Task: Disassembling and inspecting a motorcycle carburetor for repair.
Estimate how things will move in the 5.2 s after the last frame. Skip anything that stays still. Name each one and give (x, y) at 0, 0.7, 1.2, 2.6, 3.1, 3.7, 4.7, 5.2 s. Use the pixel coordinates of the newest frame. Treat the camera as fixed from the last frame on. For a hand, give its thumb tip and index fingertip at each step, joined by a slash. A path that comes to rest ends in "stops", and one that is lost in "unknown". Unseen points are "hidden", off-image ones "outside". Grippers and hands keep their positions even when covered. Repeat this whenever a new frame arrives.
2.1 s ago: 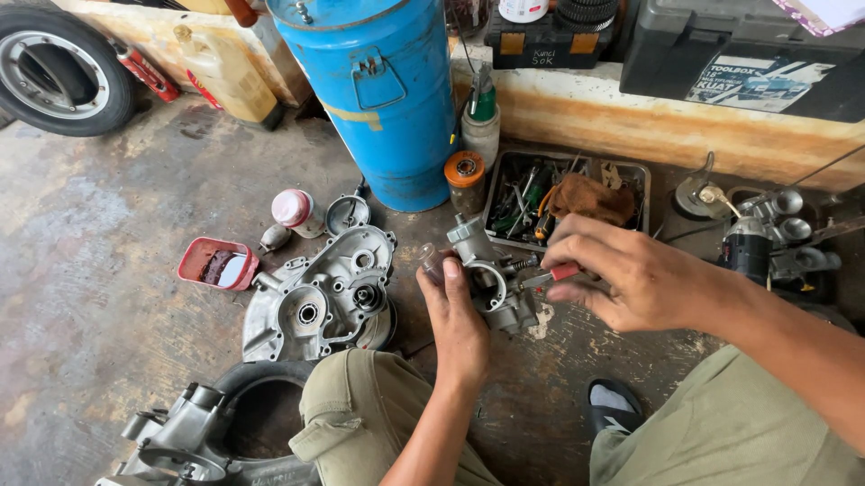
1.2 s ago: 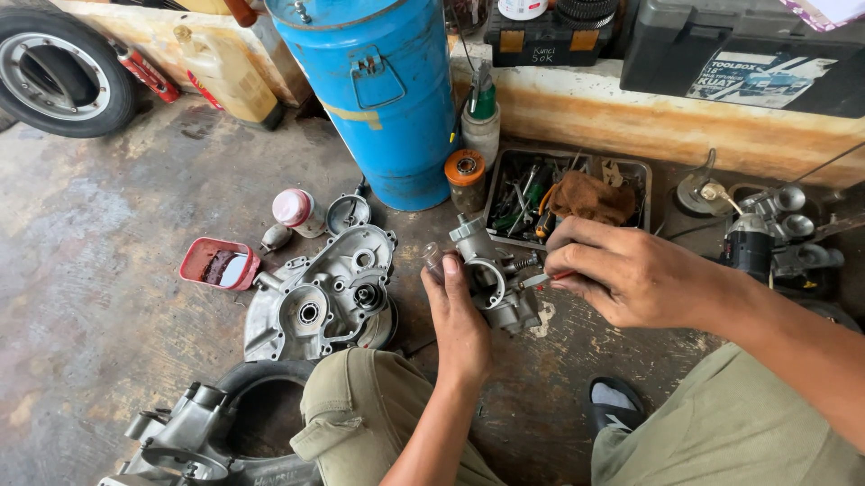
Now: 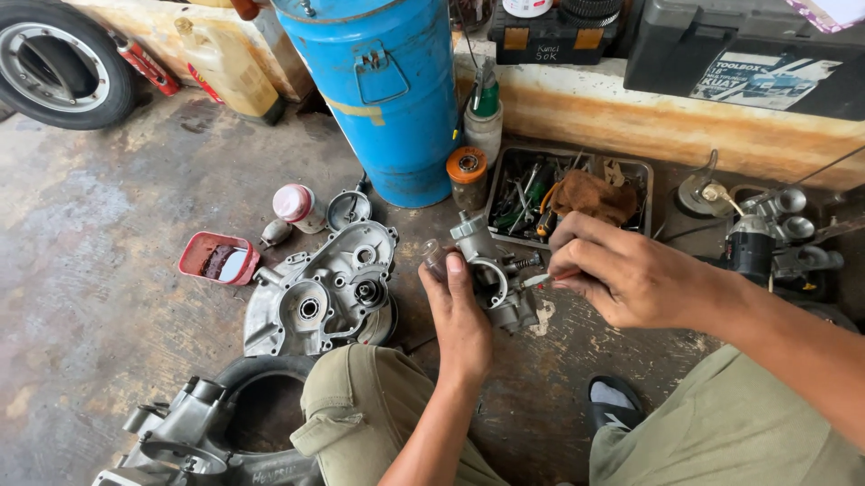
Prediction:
left hand: (451, 264)/(461, 251) (451, 265)/(463, 252) (450, 266)/(462, 252) (456, 254)/(467, 250) (456, 251)/(464, 246) stops

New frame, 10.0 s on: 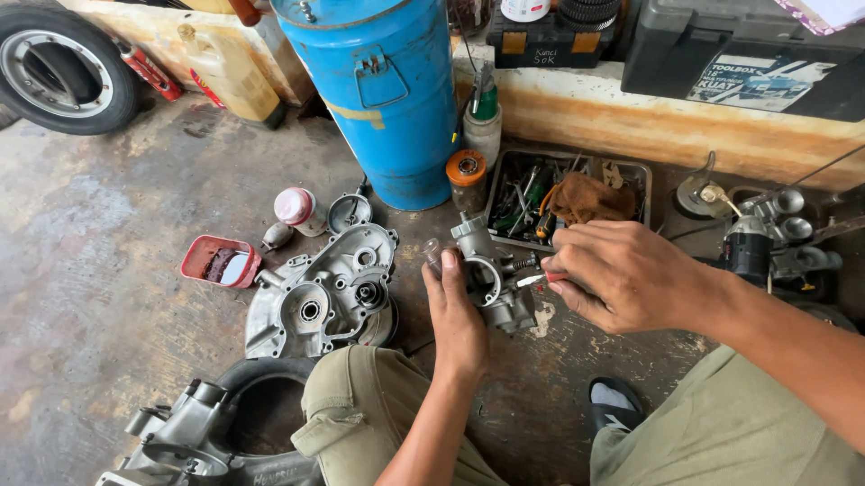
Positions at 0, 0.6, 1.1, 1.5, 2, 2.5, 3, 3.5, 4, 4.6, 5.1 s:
silver carburetor: (488, 275) (484, 278) (485, 277) (487, 276) (491, 276) (487, 274) (488, 277) (457, 336) (446, 387) (392, 283) (425, 290)
small red-handled screwdriver: (543, 277) (541, 281) (542, 283) (543, 281) (540, 284) (548, 278) (543, 282) (499, 333) (479, 375) (465, 292) (574, 240)
left hand: (453, 248)/(466, 241) (453, 249)/(466, 245) (457, 252)/(465, 256) (460, 254)/(465, 256) (467, 257)/(465, 252) (460, 255)/(461, 249) (463, 258)/(465, 252) (429, 324)/(425, 317) (420, 379)/(420, 376) (386, 277)/(350, 271) (401, 274)/(401, 282)
right hand: (557, 277)/(562, 274) (553, 276)/(557, 278) (552, 282)/(563, 280) (550, 278)/(563, 282) (553, 274)/(578, 293) (562, 286)/(564, 283) (555, 282)/(570, 288) (510, 338)/(516, 330) (490, 383)/(500, 378) (462, 304)/(459, 290) (560, 244)/(567, 237)

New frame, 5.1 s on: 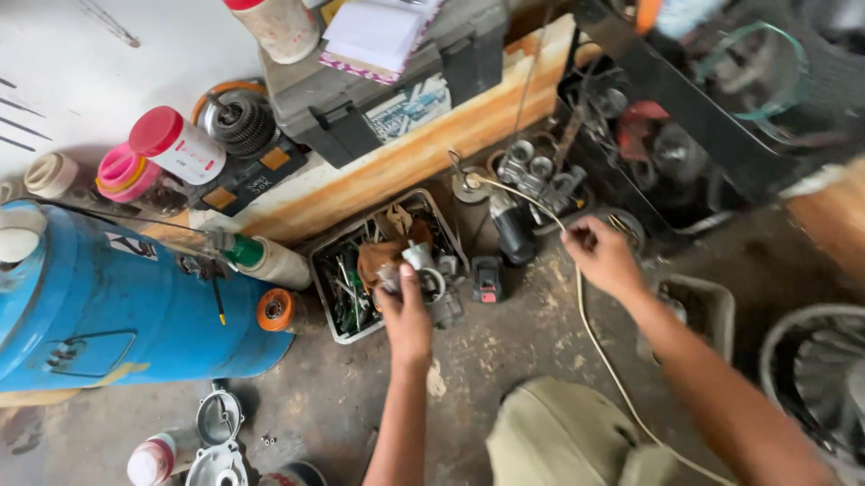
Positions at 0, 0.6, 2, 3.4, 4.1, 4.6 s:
silver carburetor: (430, 283) (515, 250) (469, 214) (388, 240) (379, 280) (383, 309)
long white power cord: (585, 317) (663, 350) (604, 332) hidden (590, 176) (654, 243)
left hand: (407, 266)/(406, 275) (498, 219)/(489, 235) (435, 176)/(457, 187) (360, 202)/(358, 222) (356, 245)/(357, 256) (355, 271)/(347, 273)
right hand: (566, 241)/(573, 235) (537, 209)/(542, 187) (532, 161)/(553, 144) unknown

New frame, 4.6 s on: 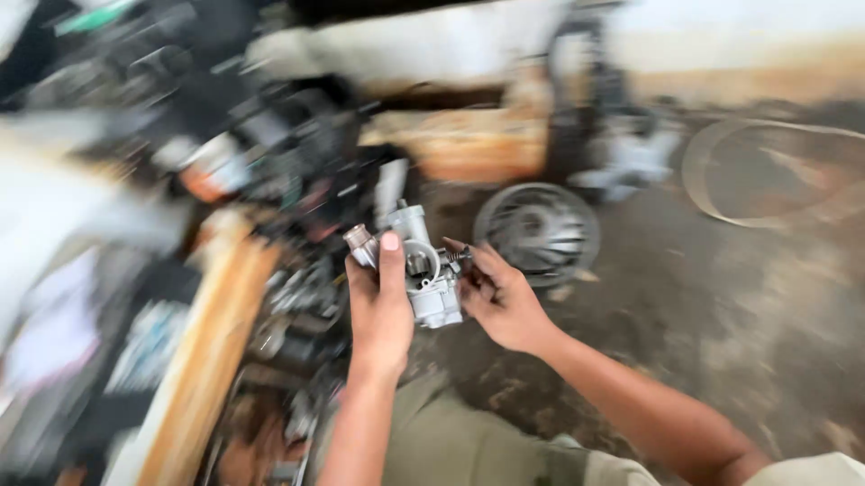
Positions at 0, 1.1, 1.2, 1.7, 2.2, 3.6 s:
silver carburetor: (422, 270) (489, 310) (492, 311) (489, 312) stops
small red-handled screwdriver: hidden (558, 295) (557, 316) (530, 325) stops
left hand: (399, 227)/(383, 236) (439, 290)/(481, 283) (444, 288)/(483, 281) (440, 290)/(482, 287) (448, 291)/(472, 276) (452, 292)/(468, 287)
right hand: (465, 286)/(452, 256) (566, 317)/(558, 293) (558, 333)/(559, 308) (540, 333)/(535, 320) stops

